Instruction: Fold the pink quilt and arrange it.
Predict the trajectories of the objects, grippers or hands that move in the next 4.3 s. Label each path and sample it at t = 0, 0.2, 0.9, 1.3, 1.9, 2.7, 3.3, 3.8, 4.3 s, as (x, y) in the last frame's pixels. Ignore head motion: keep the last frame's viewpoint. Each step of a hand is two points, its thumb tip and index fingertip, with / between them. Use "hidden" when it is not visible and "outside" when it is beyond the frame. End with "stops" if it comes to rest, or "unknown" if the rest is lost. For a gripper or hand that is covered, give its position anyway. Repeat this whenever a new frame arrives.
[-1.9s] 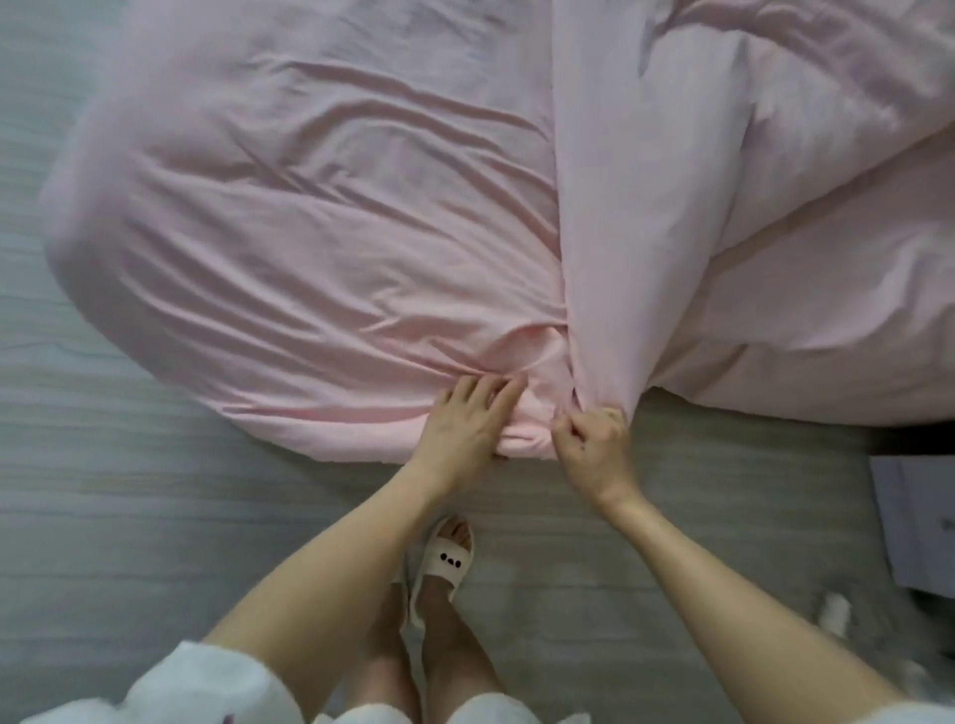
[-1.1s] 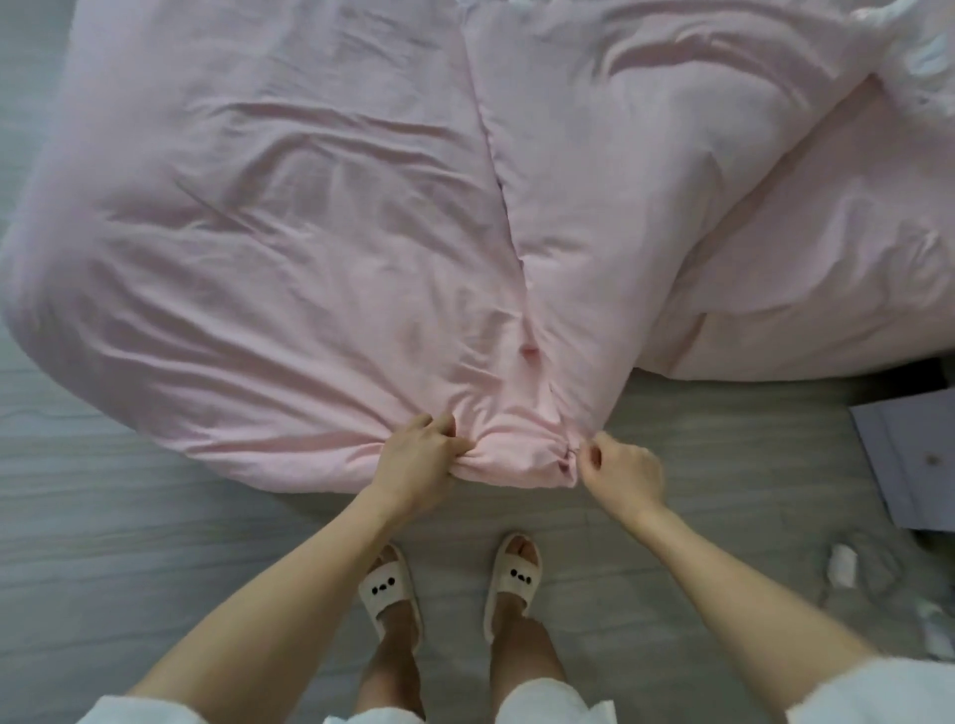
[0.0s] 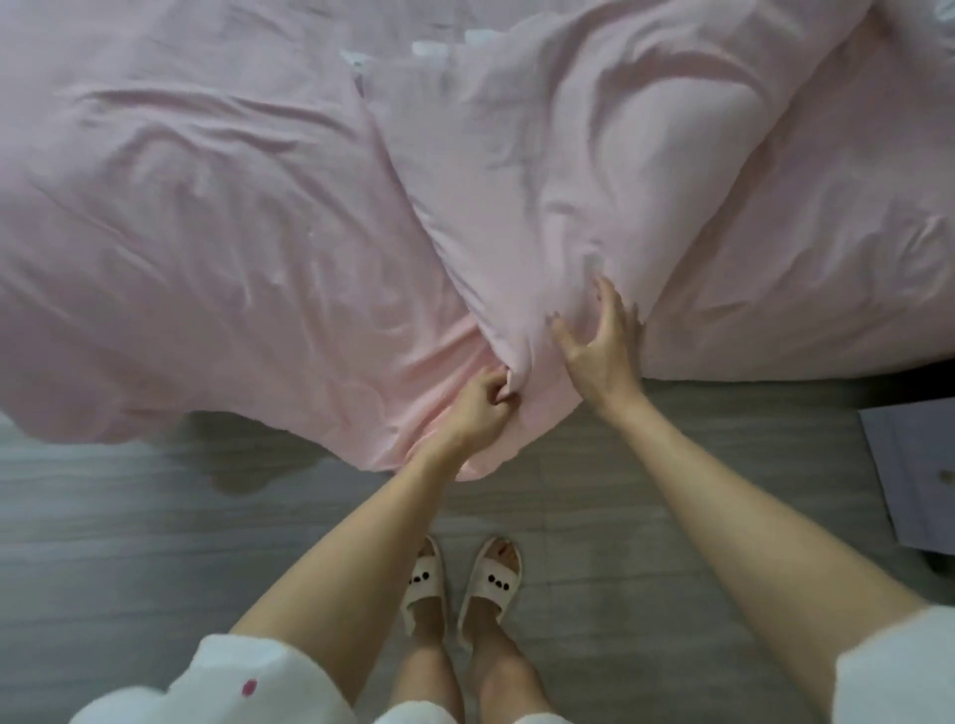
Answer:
pink quilt with white ruffle: (388, 209) (382, 208) (434, 182) (500, 166) (661, 101) (853, 233) (498, 198) stops
left hand: (511, 398)/(517, 405) (532, 437)/(537, 443) (534, 298)/(513, 279) (700, 446)/(715, 446) (917, 358)/(796, 273) outside (876, 413)/(853, 388) (627, 392)/(628, 346) (514, 345)/(511, 298)
right hand: (546, 311)/(598, 271) (508, 352)/(541, 280) (615, 423)/(621, 395) (731, 310)/(747, 305) (954, 277)/(943, 259) outside outside (687, 395)/(670, 363) (583, 334)/(562, 294)

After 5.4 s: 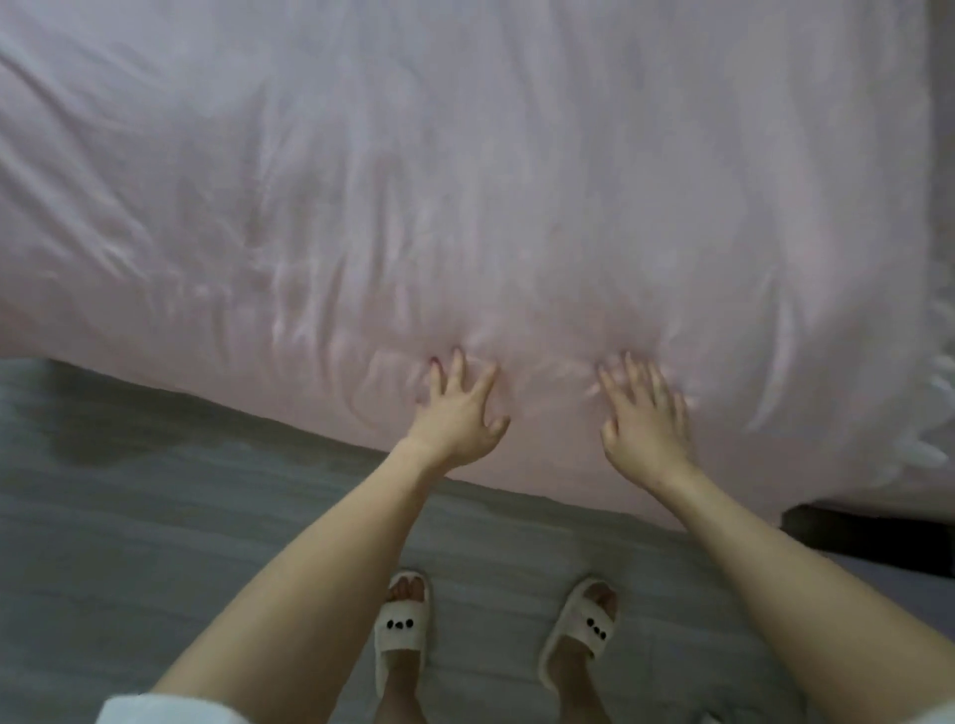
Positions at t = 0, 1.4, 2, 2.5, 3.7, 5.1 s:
pink quilt with white ruffle: (477, 224) (477, 224) (477, 224) outside outside outside
left hand: (504, 412)/(495, 355) (940, 324)/(949, 297) (894, 230)/(882, 201) (921, 119)/(907, 84) (872, 55)/(876, 12) (861, 101)/(837, 64)
right hand: (610, 419)/(602, 358) outside outside (941, 144)/(937, 155) outside (934, 135)/(914, 113)

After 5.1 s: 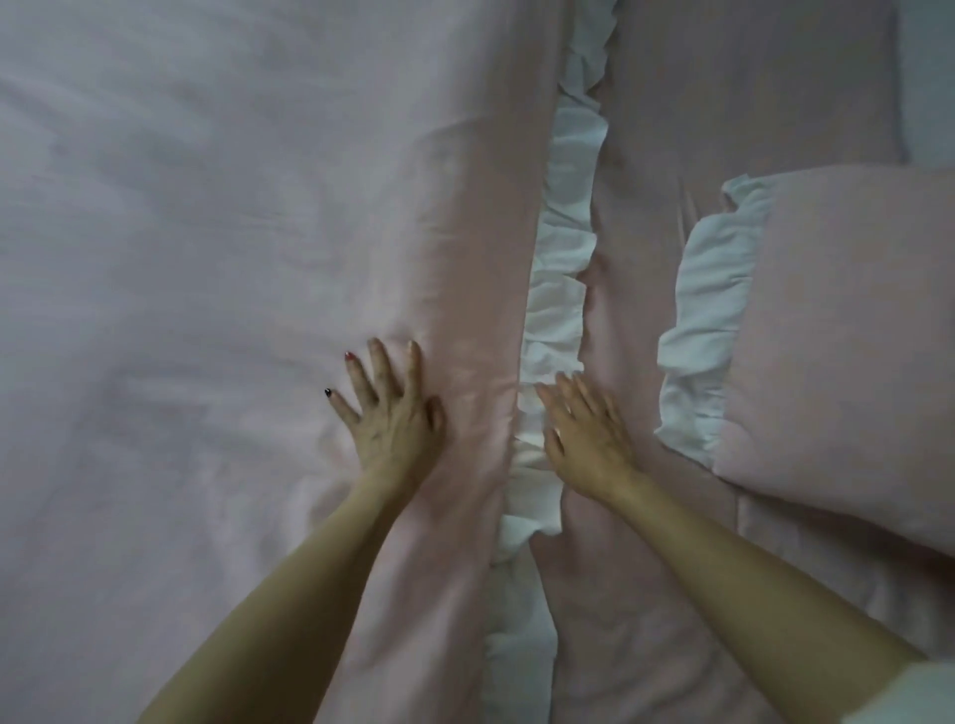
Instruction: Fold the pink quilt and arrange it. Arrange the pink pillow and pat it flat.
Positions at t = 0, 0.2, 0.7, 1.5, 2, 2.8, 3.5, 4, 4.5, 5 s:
pink pillow: (828, 343) (828, 343) outside outside (729, 292) (673, 307) (662, 315) stops
left hand: (431, 403)/(408, 347) (490, 398)/(473, 330) outside outside (941, 251)/(897, 146) (685, 397)/(659, 349) (676, 432)/(640, 381) (532, 393)/(541, 395) (601, 330)/(582, 293) (681, 267)/(651, 245)
right hand: (547, 423)/(540, 378) (695, 418)/(694, 359) outside outside outside (891, 515)/(954, 513) (909, 426)/(944, 366) (596, 487)/(576, 456) (662, 259)/(646, 248) (814, 266)/(816, 226)

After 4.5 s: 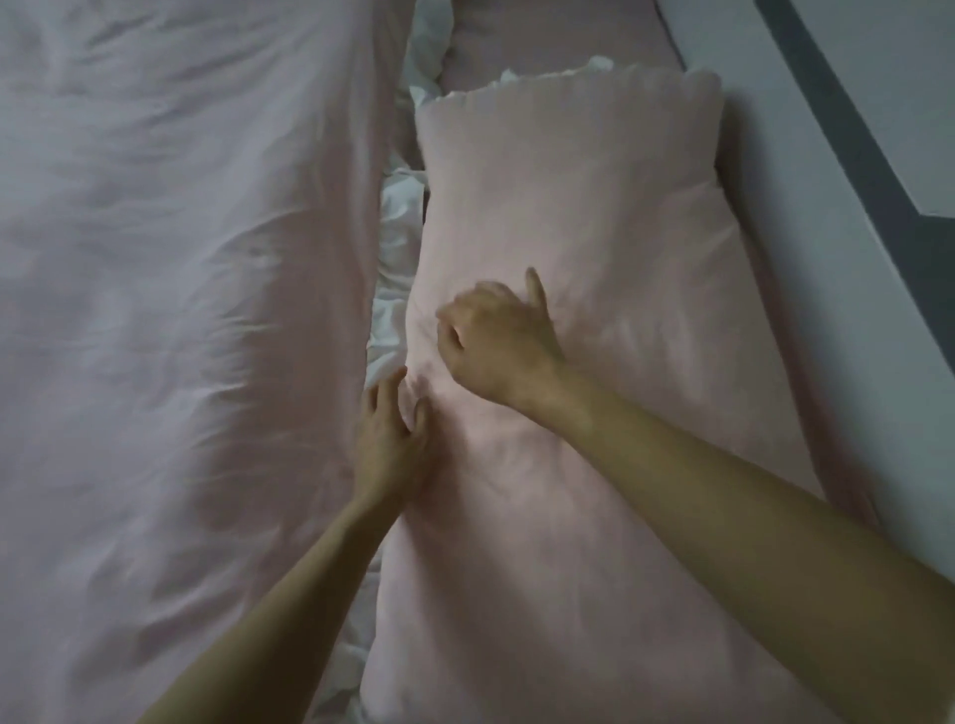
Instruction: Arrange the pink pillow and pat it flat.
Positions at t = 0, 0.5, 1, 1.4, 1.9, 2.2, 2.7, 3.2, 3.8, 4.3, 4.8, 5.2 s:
left hand: (421, 398)/(402, 363) (488, 323)/(465, 305) (536, 246)/(516, 214) (529, 257)/(512, 233) (520, 269)/(503, 246) (498, 166)/(485, 139) (539, 108)/(521, 62) (583, 88)/(583, 32) (552, 175)/(541, 142) (550, 174)/(540, 143) (562, 210)/(547, 162) (559, 309)/(545, 253)
right hand: (443, 319)/(442, 309) (616, 302)/(621, 263) (647, 184)/(665, 159) (610, 103)/(631, 56) (514, 179)/(501, 150) (582, 225)/(590, 200) (582, 227)/(589, 194) (586, 229)/(593, 193) (610, 136)/(614, 109) (588, 222)/(603, 191) (627, 208)/(650, 170) (608, 316)/(618, 275)

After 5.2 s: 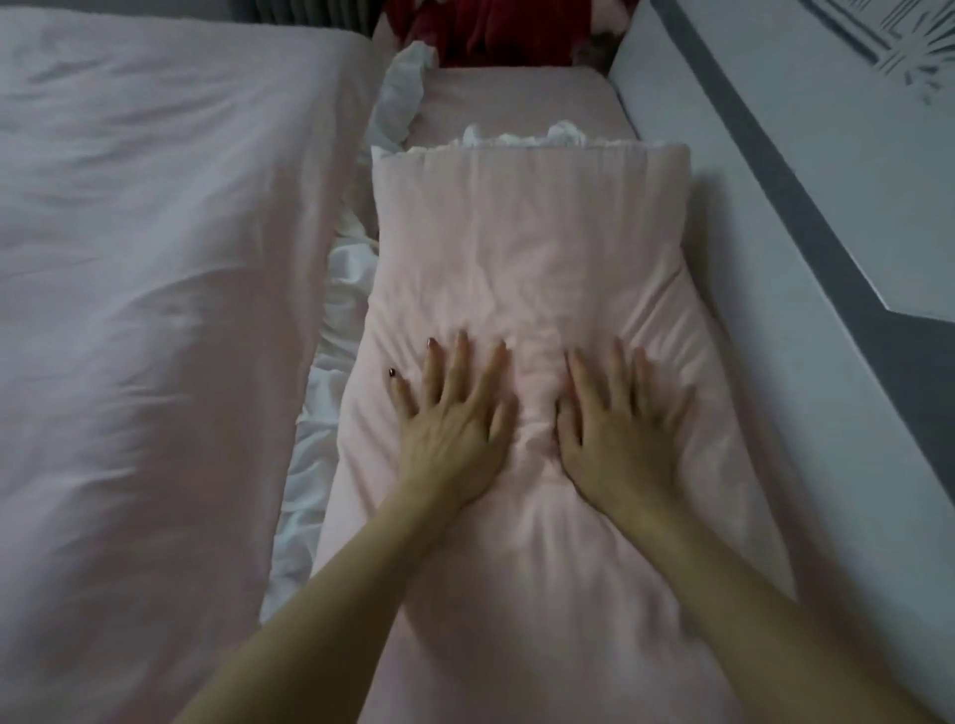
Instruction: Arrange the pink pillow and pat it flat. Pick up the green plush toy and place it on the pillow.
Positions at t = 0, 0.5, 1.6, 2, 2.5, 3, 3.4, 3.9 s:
left hand: (510, 397)/(497, 331) (492, 580)/(472, 481) outside unknown
right hand: (565, 404)/(578, 356) (580, 577)/(586, 496) outside unknown

